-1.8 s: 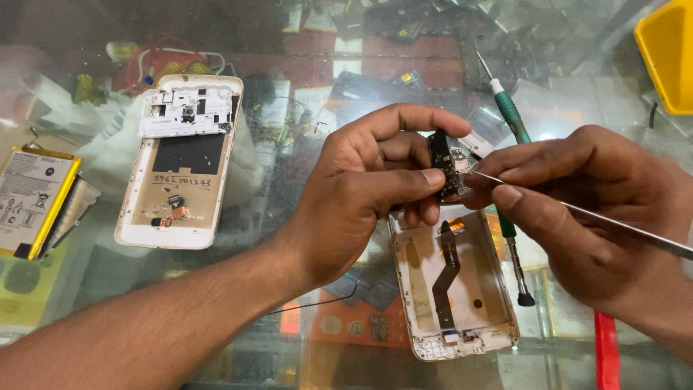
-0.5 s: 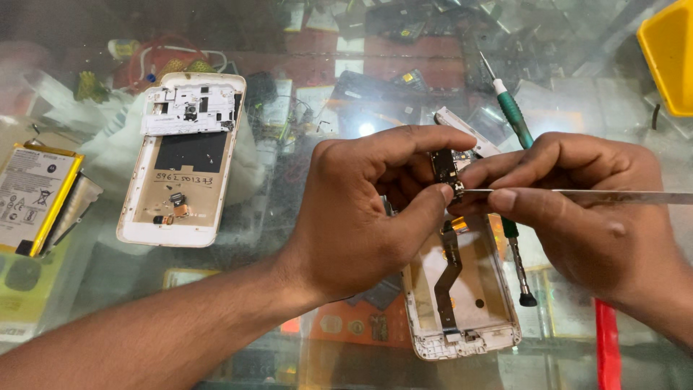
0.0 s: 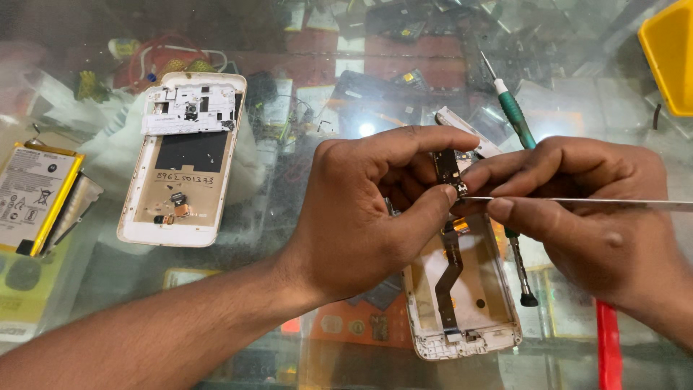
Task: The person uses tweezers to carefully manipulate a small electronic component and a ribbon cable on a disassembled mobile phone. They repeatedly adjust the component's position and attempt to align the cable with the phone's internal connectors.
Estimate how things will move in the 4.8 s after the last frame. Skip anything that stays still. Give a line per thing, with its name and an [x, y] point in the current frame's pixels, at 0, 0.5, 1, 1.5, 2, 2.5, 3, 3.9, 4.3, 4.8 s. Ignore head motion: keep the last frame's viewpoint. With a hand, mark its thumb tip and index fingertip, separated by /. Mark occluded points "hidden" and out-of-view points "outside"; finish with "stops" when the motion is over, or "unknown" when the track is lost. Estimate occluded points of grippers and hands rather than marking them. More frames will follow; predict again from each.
metal tweezers: [585, 203] [587, 211] [591, 211] [593, 206] [596, 210] [596, 217] [594, 205] [592, 193] [594, 195] [594, 199]
right hand: [501, 204]/[504, 202] [502, 204]/[502, 200] [511, 203]/[517, 211] [510, 203]/[524, 213] [515, 206]/[525, 216] [507, 206]/[515, 212] [511, 198]/[517, 203] [515, 195]/[519, 198] [518, 201]/[527, 205] [522, 202]/[526, 201]

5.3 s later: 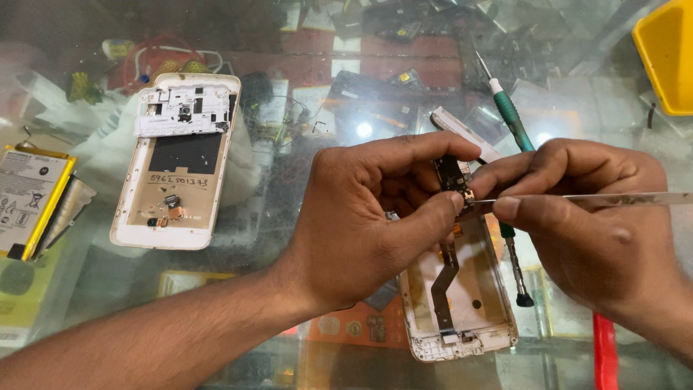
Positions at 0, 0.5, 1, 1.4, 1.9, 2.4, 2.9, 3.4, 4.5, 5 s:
small black circuit board: [454, 182] [452, 184] [444, 189] [443, 193] [441, 194] [467, 195] [470, 195] [465, 201] [476, 216] [482, 217]
metal tweezers: [589, 199] [583, 204] [580, 211] [579, 213] [578, 216] [582, 192] [582, 203] hidden [598, 246] [602, 231]
left hand: [450, 197]/[471, 158] [443, 196]/[471, 160] [460, 210]/[462, 190] [463, 219]/[464, 196] [455, 218]/[454, 204] [453, 190]/[473, 172] [453, 197]/[468, 183] [453, 202]/[462, 194] [469, 222]/[477, 220] [464, 232]/[483, 218]
right hand: [512, 201]/[518, 200] [505, 210]/[512, 212] [501, 219]/[516, 222] [499, 223]/[512, 228] [501, 227]/[512, 230] [525, 195]/[532, 192] [521, 199]/[533, 193] [536, 161]/[507, 148] [500, 229]/[499, 213] [504, 224]/[500, 209]

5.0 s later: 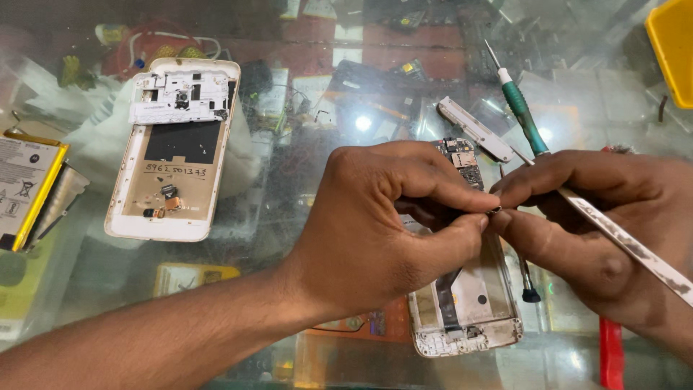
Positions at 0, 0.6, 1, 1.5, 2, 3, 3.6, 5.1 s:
small black circuit board: [487, 211] [475, 199] [466, 190] [462, 192] [438, 160] [450, 179] [451, 196] [449, 185]
metal tweezers: [609, 226] [617, 230] [628, 249] [622, 248] [619, 179] [591, 203] [587, 206] [592, 209]
left hand: [470, 226]/[490, 212] [478, 233]/[499, 222] [475, 195]/[487, 186] [471, 195]/[483, 190] [445, 168]/[464, 149] [471, 198]/[474, 166] [463, 209]/[438, 201] [474, 203]/[455, 176]
right hand: [509, 219]/[505, 203] [516, 218]/[512, 211] [519, 206]/[511, 173] [511, 211]/[511, 171] [572, 170]/[567, 139] [515, 201]/[523, 195] [518, 209]/[537, 214] [526, 214]/[546, 207]

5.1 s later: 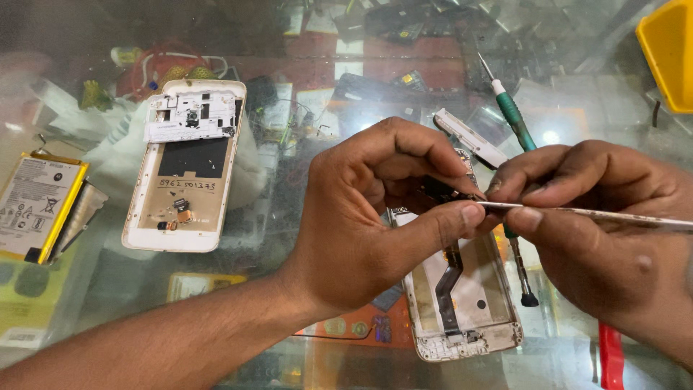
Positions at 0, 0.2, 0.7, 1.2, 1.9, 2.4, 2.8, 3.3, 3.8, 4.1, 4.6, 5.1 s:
small black circuit board: [446, 193] [442, 193] [443, 206] [444, 201] [458, 203] [454, 206] [444, 209] [446, 208] [434, 195] [444, 196] [446, 196] [455, 209]
metal tweezers: [589, 213] [587, 215] [583, 221] [588, 244] [592, 252] [592, 252] [586, 245] [579, 224] [577, 230] [586, 223] [565, 167] [617, 216]
left hand: [470, 210]/[452, 184] [470, 211]/[454, 186] [464, 221]/[428, 218] [482, 218]/[477, 160] [476, 219]/[477, 198] [474, 227]/[469, 197] [465, 225]/[448, 184] [448, 218]/[434, 198] [459, 212]/[431, 144] [460, 217]/[433, 148] [452, 207]/[447, 164] [468, 208]/[482, 176]
right hand: [525, 219]/[543, 212] [520, 217]/[539, 213] [513, 227]/[527, 220] [524, 236]/[551, 215] [518, 240]/[558, 214] [521, 244]/[546, 223] [516, 234]/[536, 222] [503, 226]/[518, 224] [526, 226]/[545, 216] [541, 217]/[556, 214] [587, 171]/[568, 150] [512, 208]/[544, 164]

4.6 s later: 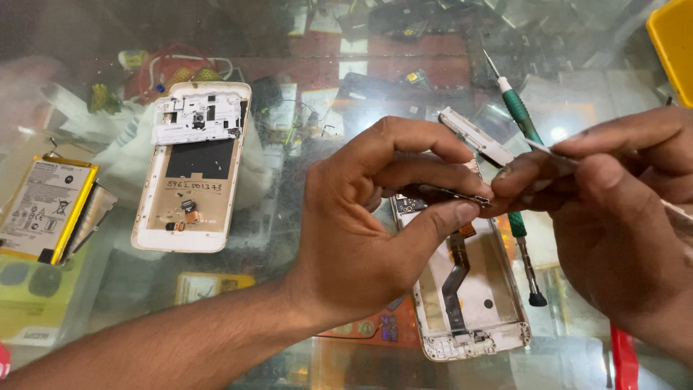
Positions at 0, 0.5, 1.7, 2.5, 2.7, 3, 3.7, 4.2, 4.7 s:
small black circuit board: [453, 195] [462, 208] [466, 212] [464, 210] [463, 210] [461, 205] [459, 196] [457, 180] [480, 185]
metal tweezers: [574, 165] [628, 215] [626, 218] [626, 218] [624, 217] [620, 217] [612, 217] [609, 254] [607, 239]
left hand: [459, 206]/[453, 163] [475, 208]/[489, 175] [458, 207]/[484, 203] [478, 213]/[486, 197] [481, 216]/[486, 194] [479, 212]/[486, 179] [463, 206]/[468, 185] [469, 193]/[470, 187] [464, 192]/[459, 187]
right hand: [597, 169]/[577, 148] [520, 207]/[553, 162] [516, 211]/[548, 172] [519, 210]/[548, 174] [518, 207]/[544, 173] [518, 207]/[536, 178] [507, 205]/[517, 174] [493, 197]/[505, 181] [497, 196]/[510, 189]

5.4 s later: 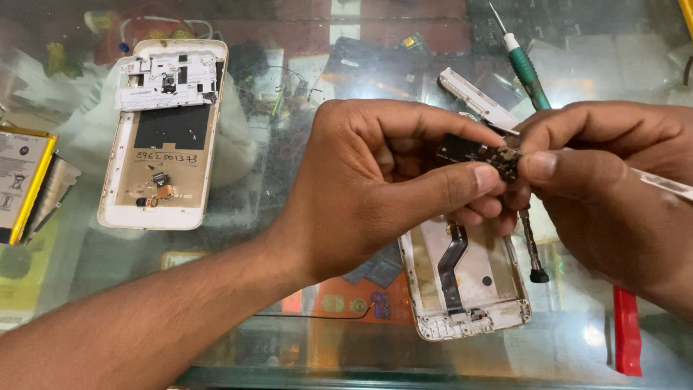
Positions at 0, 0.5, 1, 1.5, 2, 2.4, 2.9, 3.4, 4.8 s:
small black circuit board: [480, 155] [480, 145] [479, 147] [476, 137] [473, 136] [472, 137] [473, 138] [473, 139] [474, 144]
metal tweezers: [644, 178] [643, 180] [602, 158] [564, 164] [561, 154] [558, 164] [560, 159] [560, 163] [567, 135]
left hand: [479, 176]/[498, 149] [480, 165]/[485, 160] [479, 167]/[481, 153] [474, 158]/[474, 147] [469, 156]/[470, 146] [467, 158]/[468, 147] [473, 154]/[474, 147] [479, 157]/[480, 144] [479, 163]/[480, 147]
right hand: [538, 159]/[522, 163] [549, 155]/[523, 161] [590, 167]/[593, 133] [571, 174]/[561, 144] [568, 173]/[518, 151] [576, 171]/[568, 161] [573, 165]/[571, 153] [571, 169]/[562, 161] [591, 138]/[589, 124]

